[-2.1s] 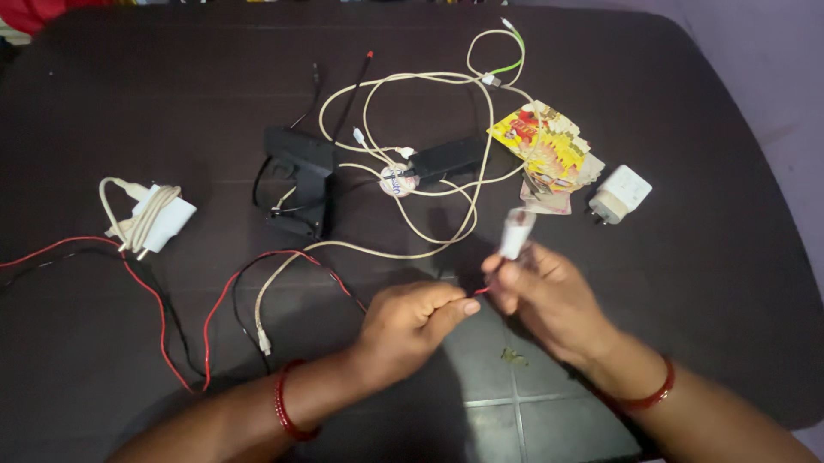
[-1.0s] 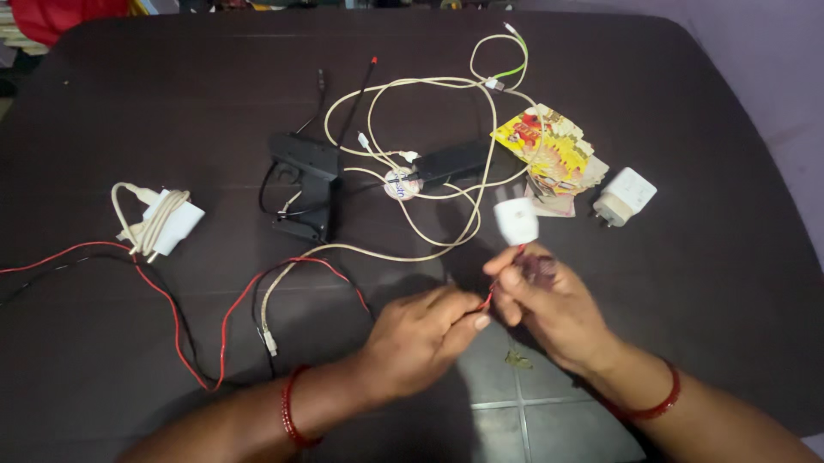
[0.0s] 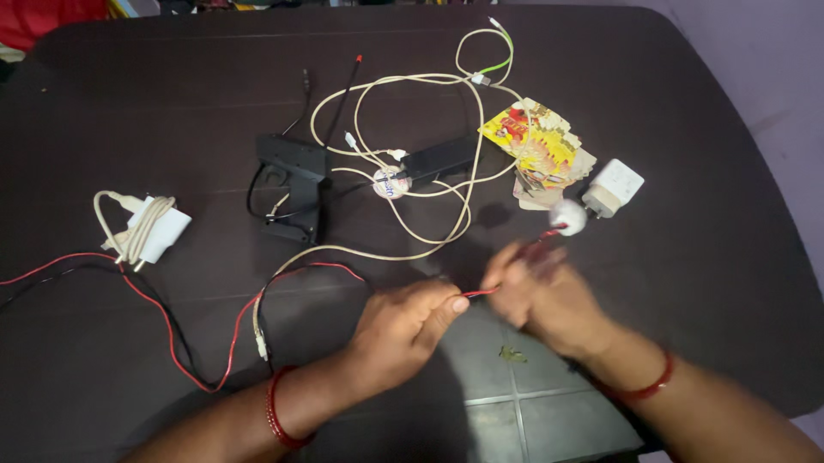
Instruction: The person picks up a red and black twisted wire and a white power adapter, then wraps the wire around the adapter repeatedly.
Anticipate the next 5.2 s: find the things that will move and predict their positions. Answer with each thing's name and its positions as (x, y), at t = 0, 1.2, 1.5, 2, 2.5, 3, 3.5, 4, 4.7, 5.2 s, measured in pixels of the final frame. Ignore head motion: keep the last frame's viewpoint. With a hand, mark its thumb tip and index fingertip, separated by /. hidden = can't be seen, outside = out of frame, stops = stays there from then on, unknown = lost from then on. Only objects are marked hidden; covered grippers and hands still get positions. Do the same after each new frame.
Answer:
red and black twisted wire with white plug: (328, 265) (328, 264) (331, 265) (331, 296) (333, 290) (345, 282) (350, 278) (355, 280) (351, 282) (348, 280)
small maroon cloth: (543, 261) (568, 276) (612, 239) (561, 262) (531, 284) (487, 292) (461, 296) (458, 287) hidden hidden
left hand: (464, 303)/(456, 304) (465, 308)/(454, 313) (469, 316)/(457, 318) (466, 311)/(444, 318) (471, 323)/(457, 327) (476, 333)/(468, 281) (461, 310)/(449, 261) (447, 293)/(447, 291) (443, 289)/(434, 292) (437, 286)/(422, 296)
right hand: (509, 266)/(492, 282) (520, 310)/(507, 313) (600, 249)/(577, 295) (507, 279)/(478, 296) (480, 304)/(451, 303) (474, 327)/(463, 323) (464, 311)/(464, 307) (462, 334)/(452, 296) (484, 287)/(474, 262) (479, 288)/(464, 259)

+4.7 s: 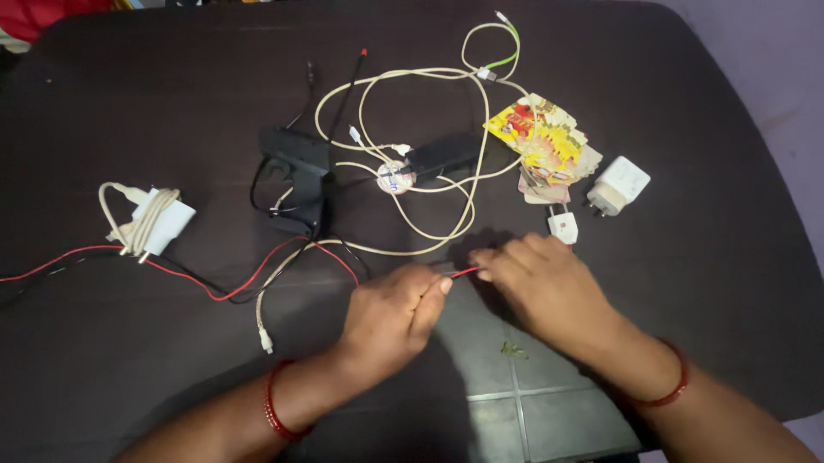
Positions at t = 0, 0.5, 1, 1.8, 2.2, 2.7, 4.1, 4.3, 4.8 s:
red and black twisted wire with white plug: (353, 275) (349, 273) (361, 272) (350, 282) (350, 279) (462, 287) (446, 279) (463, 280) (452, 283)
left hand: (445, 283)/(435, 285) (439, 279)/(424, 289) (459, 295)/(451, 287) (460, 299)/(454, 282) (455, 305)/(445, 302) (449, 296)/(441, 289) (447, 290)/(442, 284) (444, 290)/(435, 291) (451, 291)/(442, 296)
right hand: (486, 281)/(476, 256) (481, 282)/(466, 253) (465, 308)/(453, 282) (461, 309)/(448, 268) (458, 314)/(465, 291) (480, 301)/(492, 286) (471, 312)/(451, 293) (483, 288)/(484, 279) (468, 316)/(464, 310)

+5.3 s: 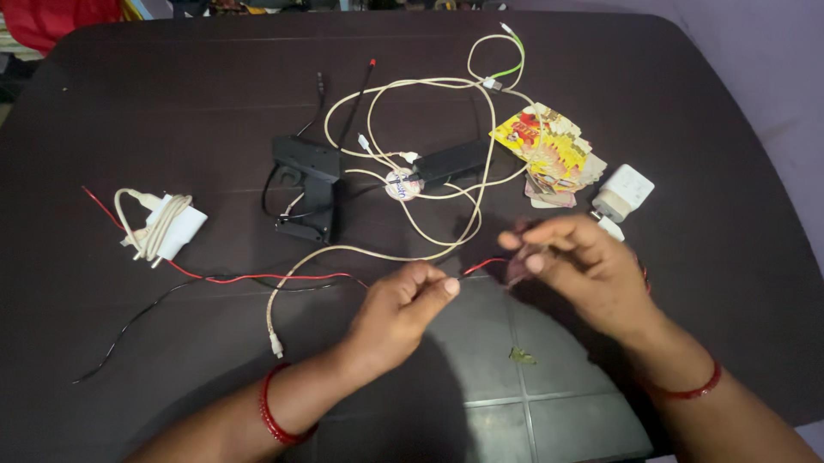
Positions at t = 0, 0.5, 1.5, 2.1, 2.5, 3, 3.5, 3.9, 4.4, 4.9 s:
red and black twisted wire with white plug: (476, 268) (476, 286) (488, 288) (454, 295) (465, 303) (472, 296) (470, 307) (470, 306) (467, 308) (478, 293)
small maroon cloth: (521, 264) (488, 276) (496, 241) (459, 296) (470, 289) (483, 280) hidden hidden hidden (495, 271)
left hand: (454, 284)/(449, 295) (460, 301)/(466, 297) (464, 302)/(460, 310) (461, 299)/(468, 299) (468, 304)/(457, 306) (458, 305)/(444, 313) (465, 308)/(456, 320) (464, 311)/(458, 320) (458, 314)/(452, 324) (457, 311)/(446, 323)
right hand: (537, 258)/(527, 239) (502, 280)/(496, 272) (521, 274)/(525, 252) (472, 319)/(455, 277) (492, 325)/(463, 287) (498, 301)/(482, 282) (503, 315)/(473, 290) (495, 318)/(474, 290) (498, 315)/(472, 295) (505, 287)/(491, 264)

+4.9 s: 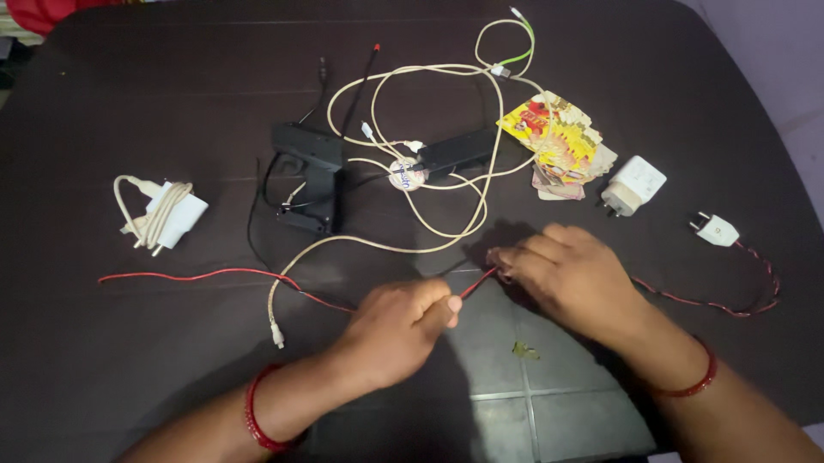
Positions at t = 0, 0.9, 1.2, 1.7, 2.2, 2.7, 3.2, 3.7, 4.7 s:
red and black twisted wire with white plug: (479, 283) (539, 251) (470, 282) (535, 242) (474, 275) (480, 274) (539, 198) (539, 193) (545, 176)
right hand: (507, 277)/(492, 254) (492, 297)/(467, 270) (499, 288)/(472, 260) (480, 307)/(457, 282) (504, 269)/(481, 247) (508, 263)/(485, 235) (506, 290)/(470, 258) (497, 295)/(467, 263) (479, 315)/(452, 289)

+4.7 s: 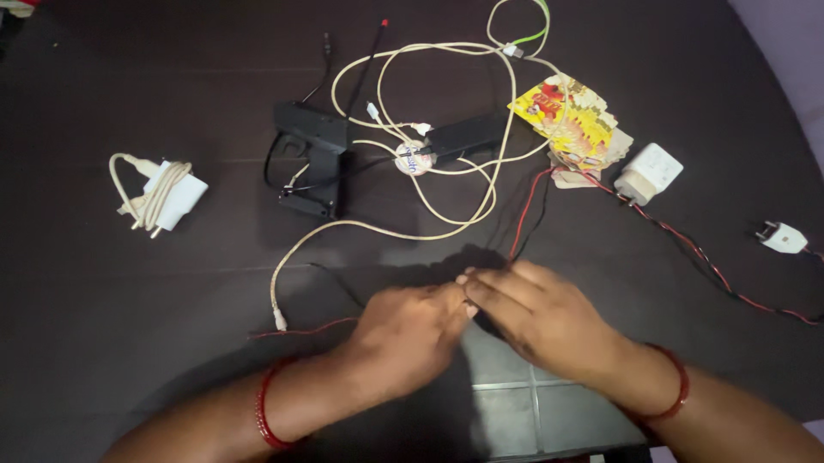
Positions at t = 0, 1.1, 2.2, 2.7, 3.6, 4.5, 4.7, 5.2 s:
red and black twisted wire with white plug: (566, 170) (595, 185) (601, 185) (601, 191) (600, 189) (616, 200) stops
left hand: (471, 306)/(461, 307) (468, 308)/(451, 313) (467, 309)/(453, 310) (467, 297)/(451, 303) (460, 304)/(449, 305) (461, 301)/(444, 308) (474, 302)/(464, 302) (465, 298)/(459, 298)
right hand: (492, 312)/(466, 284) (489, 316)/(470, 287) (478, 320)/(466, 291) (493, 310)/(473, 267) (482, 314)/(462, 287) (496, 292)/(477, 257) (493, 313)/(468, 294) (484, 322)/(460, 292)

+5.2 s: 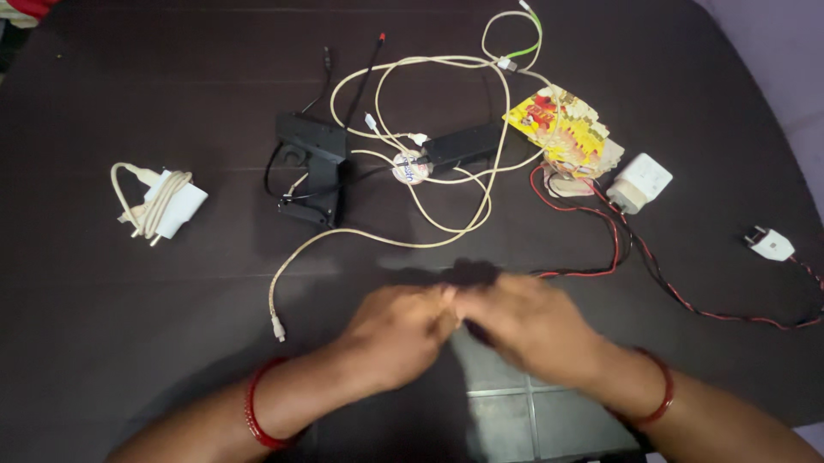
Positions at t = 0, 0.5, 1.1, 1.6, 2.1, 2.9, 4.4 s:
red and black twisted wire with white plug: (612, 208) (619, 217) (620, 218) (624, 226) (619, 221) (614, 214) (619, 229)
small maroon cloth: hidden (501, 258) (520, 282) (486, 278) stops
left hand: (463, 305)/(457, 305) (461, 303)/(448, 311) (409, 231)/(422, 257) (439, 264)/(454, 285) (466, 303)/(486, 285) (411, 241)/(430, 240) (470, 295)/(486, 303)
right hand: (481, 328)/(458, 298) (514, 273)/(498, 237) (551, 293)/(539, 281) (506, 281)/(512, 233) (531, 252)/(522, 218) (516, 252)/(530, 210) (529, 285)/(512, 255)

